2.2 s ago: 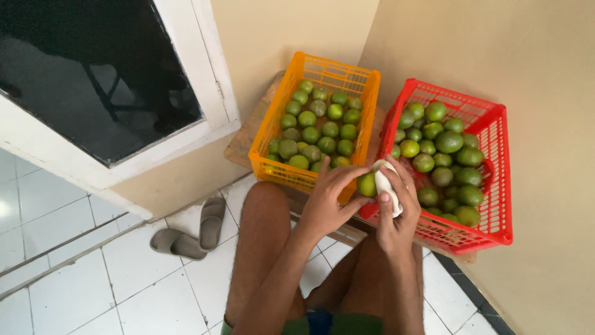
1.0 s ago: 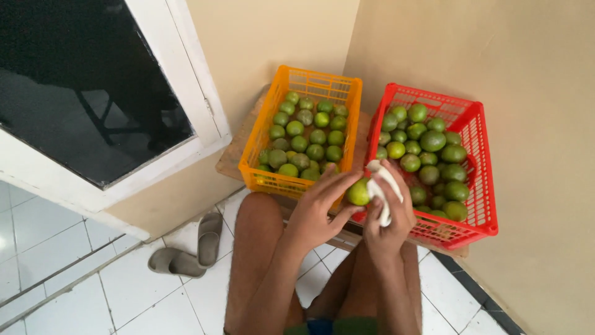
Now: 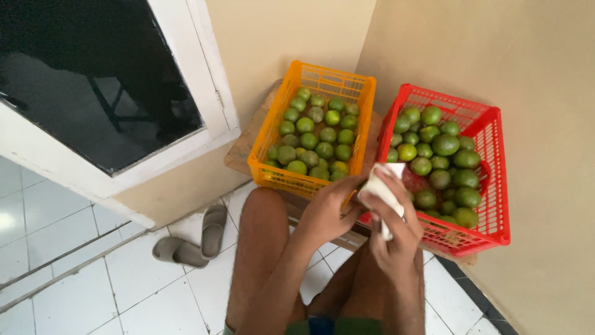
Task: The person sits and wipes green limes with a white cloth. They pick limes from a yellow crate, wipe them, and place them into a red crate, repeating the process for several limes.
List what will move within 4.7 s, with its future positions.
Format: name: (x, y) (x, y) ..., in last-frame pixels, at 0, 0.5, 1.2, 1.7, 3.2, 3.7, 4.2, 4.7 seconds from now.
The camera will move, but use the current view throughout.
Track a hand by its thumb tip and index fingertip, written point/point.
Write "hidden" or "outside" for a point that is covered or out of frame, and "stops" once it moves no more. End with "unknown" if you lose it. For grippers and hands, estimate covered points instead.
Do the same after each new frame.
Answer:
white cloth: (383, 194) (401, 190) (384, 191) (388, 193) (408, 188) (391, 191) stops
right hand: (372, 212)/(360, 193) (404, 198)/(399, 178) (376, 193)/(380, 165) (400, 195)/(380, 170) (406, 187)/(398, 174) (387, 196)/(379, 179) (376, 196)/(371, 182) (378, 195)/(373, 178)

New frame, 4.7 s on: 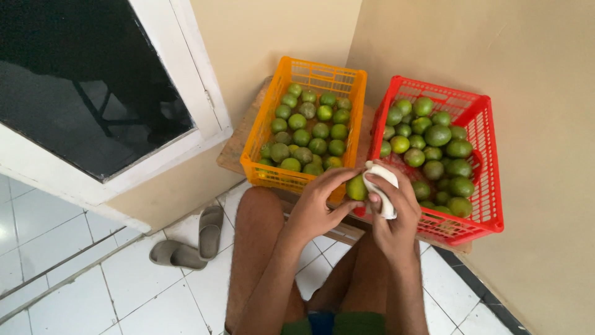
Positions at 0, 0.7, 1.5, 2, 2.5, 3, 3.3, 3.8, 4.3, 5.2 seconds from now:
green-yellow lime: (357, 187) (358, 187) (367, 189) (369, 185) (369, 180) (369, 189) (371, 191) (371, 203) (379, 197) (370, 198)
white cloth: (381, 188) (377, 188) (389, 186) (388, 185) (388, 179) (392, 189) (405, 199) (397, 199) (412, 199) (400, 208)
left hand: (360, 200)/(363, 169) (360, 197)/(366, 168) (368, 201)/(373, 170) (369, 200)/(369, 167) (369, 193)/(370, 161) (373, 202)/(376, 169) (366, 202)/(375, 172) (364, 210)/(375, 182) (382, 212)/(380, 176) (380, 208)/(377, 180)
right hand: (372, 191)/(367, 174) (365, 192)/(375, 161) (390, 188)/(387, 164) (396, 181)/(385, 159) (392, 185)/(393, 155) (389, 193)/(386, 167) (387, 204)/(394, 182) (393, 205)/(385, 175) (404, 198)/(398, 171) (378, 212)/(378, 187)

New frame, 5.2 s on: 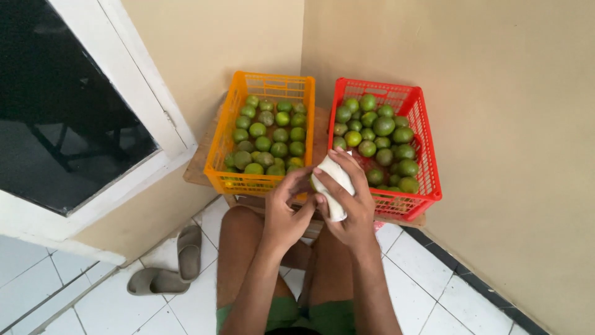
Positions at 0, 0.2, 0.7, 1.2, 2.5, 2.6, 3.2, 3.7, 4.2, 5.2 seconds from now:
green-yellow lime: (314, 183) (323, 180) (318, 182) (302, 179) (308, 180) (304, 181) (311, 180) (308, 184) (308, 186) (303, 186)
white cloth: (333, 185) (348, 174) (344, 174) (320, 175) (323, 174) (319, 179) (333, 175) (328, 180) (327, 183) (323, 185)
left hand: (324, 191)/(318, 167) (328, 189)/(321, 166) (318, 191)/(312, 171) (307, 189)/(304, 173) (314, 191)/(302, 167) (311, 191)/(303, 167) (317, 193)/(302, 173) (319, 194)/(307, 166) stops
right hand: (315, 192)/(313, 171) (340, 179)/(336, 155) (340, 177)/(335, 156) (312, 183)/(307, 157) (320, 180)/(311, 157) (307, 187)/(302, 164) (330, 185)/(322, 160) (325, 199)/(314, 165) (318, 200)/(310, 169) (314, 200)/(306, 173)

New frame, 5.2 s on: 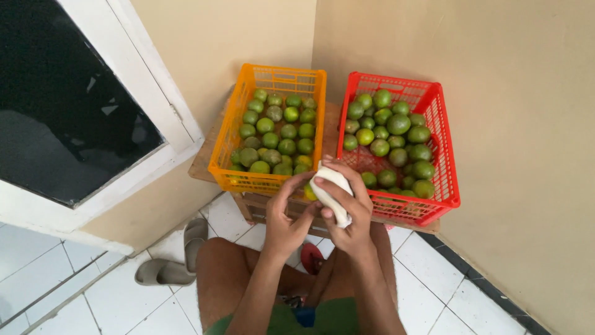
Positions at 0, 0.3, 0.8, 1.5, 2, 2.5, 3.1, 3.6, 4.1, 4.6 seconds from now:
green-yellow lime: (311, 191) (317, 187) (314, 187) (318, 193) (323, 193) (318, 191) (318, 185) (326, 176) stops
white cloth: (333, 193) (339, 182) (336, 187) (339, 189) (344, 185) (346, 190) (339, 180) (353, 187) (348, 186) (362, 179)
left hand: (323, 199)/(313, 170) (321, 199)/(309, 172) (321, 203)/(309, 175) (322, 204)/(313, 174) (325, 207)/(317, 174) (328, 208)/(311, 177) (324, 196)/(313, 167) (333, 189)/(325, 159) (331, 193)/(322, 162) (326, 196)/(318, 164)
right hand: (322, 210)/(314, 178) (334, 189)/(325, 165) (329, 198)/(320, 172) (336, 202)/(322, 174) (344, 193)/(330, 170) (337, 201)/(330, 173) (331, 182)/(325, 160) (337, 194)/(338, 170) (334, 190)/(335, 166) (362, 183)/(357, 159)

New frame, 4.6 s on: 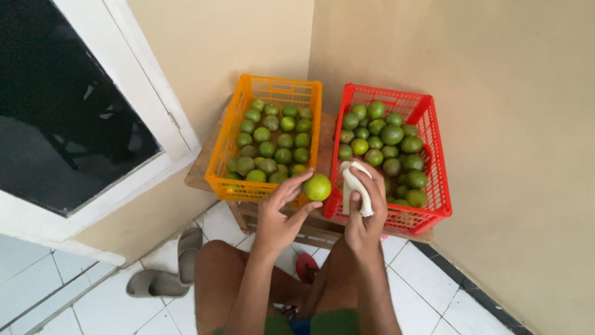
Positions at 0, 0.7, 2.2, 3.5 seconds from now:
white cloth: (356, 187) (358, 193) (341, 190) (341, 185)
left hand: (321, 204)/(313, 173) (331, 205)/(326, 176) (326, 206)/(319, 178) (328, 207)/(327, 176)
right hand: (356, 191)/(351, 168) (361, 199)/(352, 171) (346, 192)/(328, 174) (342, 194)/(331, 171)

